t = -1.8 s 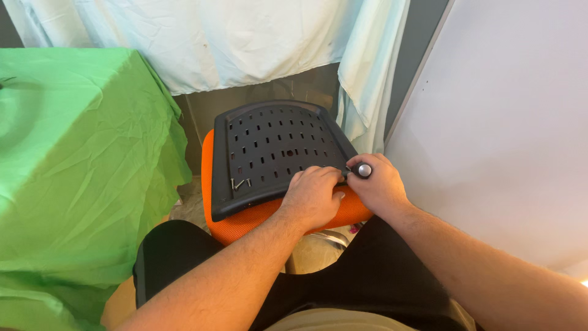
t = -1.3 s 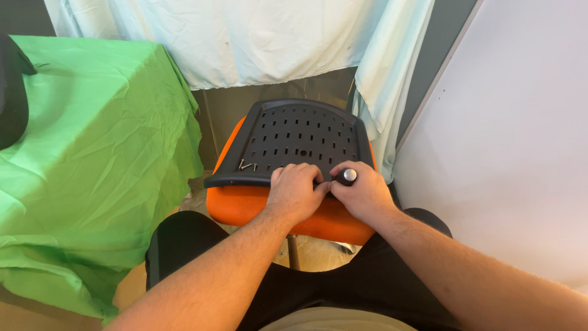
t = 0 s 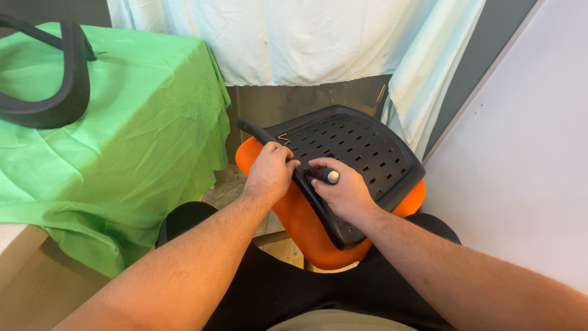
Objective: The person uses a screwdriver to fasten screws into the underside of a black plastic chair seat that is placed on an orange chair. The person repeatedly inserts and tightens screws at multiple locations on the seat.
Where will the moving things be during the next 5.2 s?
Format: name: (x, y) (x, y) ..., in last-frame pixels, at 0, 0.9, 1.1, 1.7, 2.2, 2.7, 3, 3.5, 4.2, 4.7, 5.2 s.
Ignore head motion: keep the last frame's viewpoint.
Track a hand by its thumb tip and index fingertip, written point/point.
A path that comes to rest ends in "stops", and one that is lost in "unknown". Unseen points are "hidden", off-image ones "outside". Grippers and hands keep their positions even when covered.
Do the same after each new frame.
red and black screwdriver: (321, 174) (358, 184) (366, 186) (361, 186) (361, 185) (369, 190) (377, 191) (376, 190) (375, 190) (365, 180) (346, 179)
orange swivel chair: (305, 216) (273, 196) stops
left hand: (297, 164)/(290, 158) (337, 206)/(328, 193) (332, 209)/(325, 201) (326, 205)/(322, 202) (320, 205)/(310, 207) (314, 203)/(314, 203) (329, 214)/(329, 215) (333, 220)/(340, 203) (335, 204)/(337, 200) (346, 190)/(347, 189) (319, 192)/(327, 161)
right hand: (314, 183)/(312, 166) (350, 189)/(351, 178) (357, 191)/(360, 181) (353, 193)/(354, 184) (353, 193)/(354, 185) (361, 197)/(361, 184) (368, 197)/(368, 188) (370, 197)/(369, 189) (367, 196)/(367, 189) (356, 184)/(355, 176) (337, 190)/(331, 173)

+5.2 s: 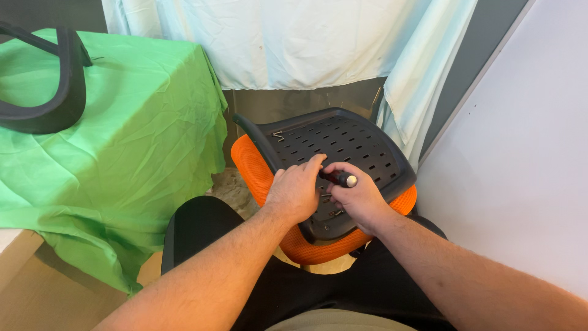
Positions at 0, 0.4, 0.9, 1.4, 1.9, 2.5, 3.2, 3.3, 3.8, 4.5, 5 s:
red and black screwdriver: (339, 178) (322, 168) (322, 179) (321, 177) (318, 180) (324, 185) (327, 187) (328, 187) (333, 190) (359, 187) (378, 184)
small metal screw: hidden (327, 196) (330, 226) (331, 227) hidden hidden hidden hidden hidden hidden hidden
left hand: (312, 192)/(320, 161) (315, 178)/(310, 169) (317, 184)/(314, 174) (325, 187)/(318, 181) (327, 188)/(321, 181) (327, 192)/(322, 183) (329, 195)/(322, 187) (329, 195)/(323, 187) (332, 199)/(326, 189) (333, 205)/(326, 197) (322, 221)/(324, 221)
right hand: (330, 190)/(324, 173) (332, 193)/(329, 188) (340, 234)/(335, 228) (335, 229)/(334, 226) (339, 226)/(337, 222) (337, 224)/(338, 218) (336, 219)/(347, 228) (340, 219)/(348, 222) (337, 221)/(341, 224) (351, 194)/(354, 185) (371, 183)/(390, 169)

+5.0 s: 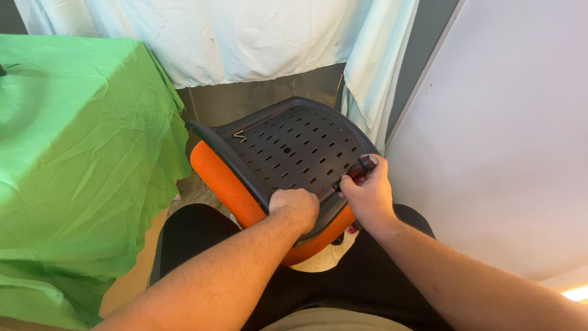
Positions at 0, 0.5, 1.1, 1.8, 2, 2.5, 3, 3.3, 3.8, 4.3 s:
red and black screwdriver: (351, 177) (343, 176) (337, 180) (332, 174) (329, 177) (328, 176) (328, 177) (323, 182) (316, 184) (320, 181)
left hand: (299, 220)/(300, 220) (298, 220)/(300, 219) (298, 220)/(301, 224) (297, 219)/(297, 221) (295, 218)/(295, 221) (294, 217)/(297, 219) (293, 216)/(297, 220) (292, 217)/(298, 215) (318, 201)/(311, 192) (320, 202)/(314, 192)
right hand: (344, 177)/(362, 160) (338, 180)/(356, 154) (336, 187)/(340, 163) (333, 173)/(340, 147) (330, 177)/(332, 154) (333, 175)/(330, 148) (333, 175)/(333, 150) (323, 179)/(325, 155) (319, 174)/(320, 153) (329, 160)/(321, 142)

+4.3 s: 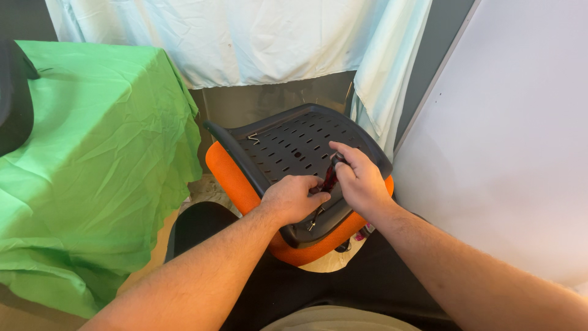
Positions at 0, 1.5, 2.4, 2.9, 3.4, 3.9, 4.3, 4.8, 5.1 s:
red and black screwdriver: (329, 179) (333, 178) (322, 173) (322, 171) (315, 175) (314, 172) (315, 171) (313, 173) (322, 170)
left hand: (329, 199)/(322, 190) (335, 192)/(329, 182) (332, 185)/(323, 182) (326, 184)/(322, 169) (326, 181)/(319, 173) (323, 183)/(315, 173) (321, 181)/(314, 167) (327, 180)/(312, 160) (327, 180)/(323, 163)
right hand: (337, 159)/(330, 142) (342, 160)/(343, 155) (331, 220)/(325, 210) (323, 228)/(326, 226) (321, 227)/(324, 226) (320, 225)/(321, 219) (320, 227)/(322, 225) stops

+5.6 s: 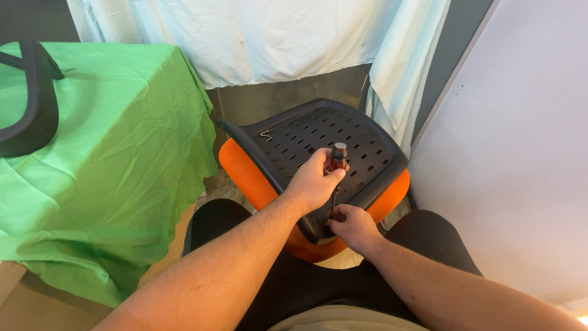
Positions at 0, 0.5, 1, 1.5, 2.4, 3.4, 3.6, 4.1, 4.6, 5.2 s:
left hand: (345, 170)/(341, 153) (347, 173)/(343, 166) (343, 167)/(341, 153) (344, 168)/(341, 158) (341, 167)/(339, 147) (338, 167)/(338, 146) (341, 170)/(338, 152) (342, 169)/(339, 148) (340, 165)/(337, 149) (340, 168)/(333, 143)

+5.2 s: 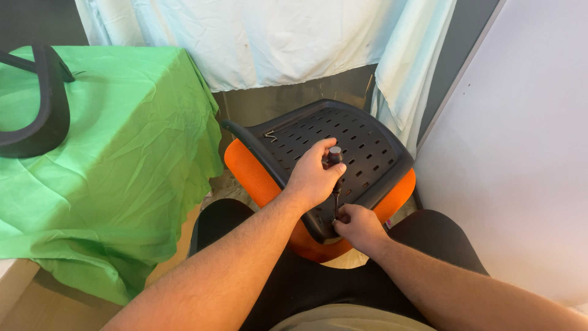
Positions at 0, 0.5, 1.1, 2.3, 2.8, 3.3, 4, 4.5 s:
left hand: (342, 167)/(334, 142) (342, 165)/(340, 147) (348, 170)/(342, 145) (348, 170)/(348, 152) (350, 171)/(345, 153) (348, 171)/(335, 148) (347, 169)/(344, 149) (342, 167)/(330, 143)

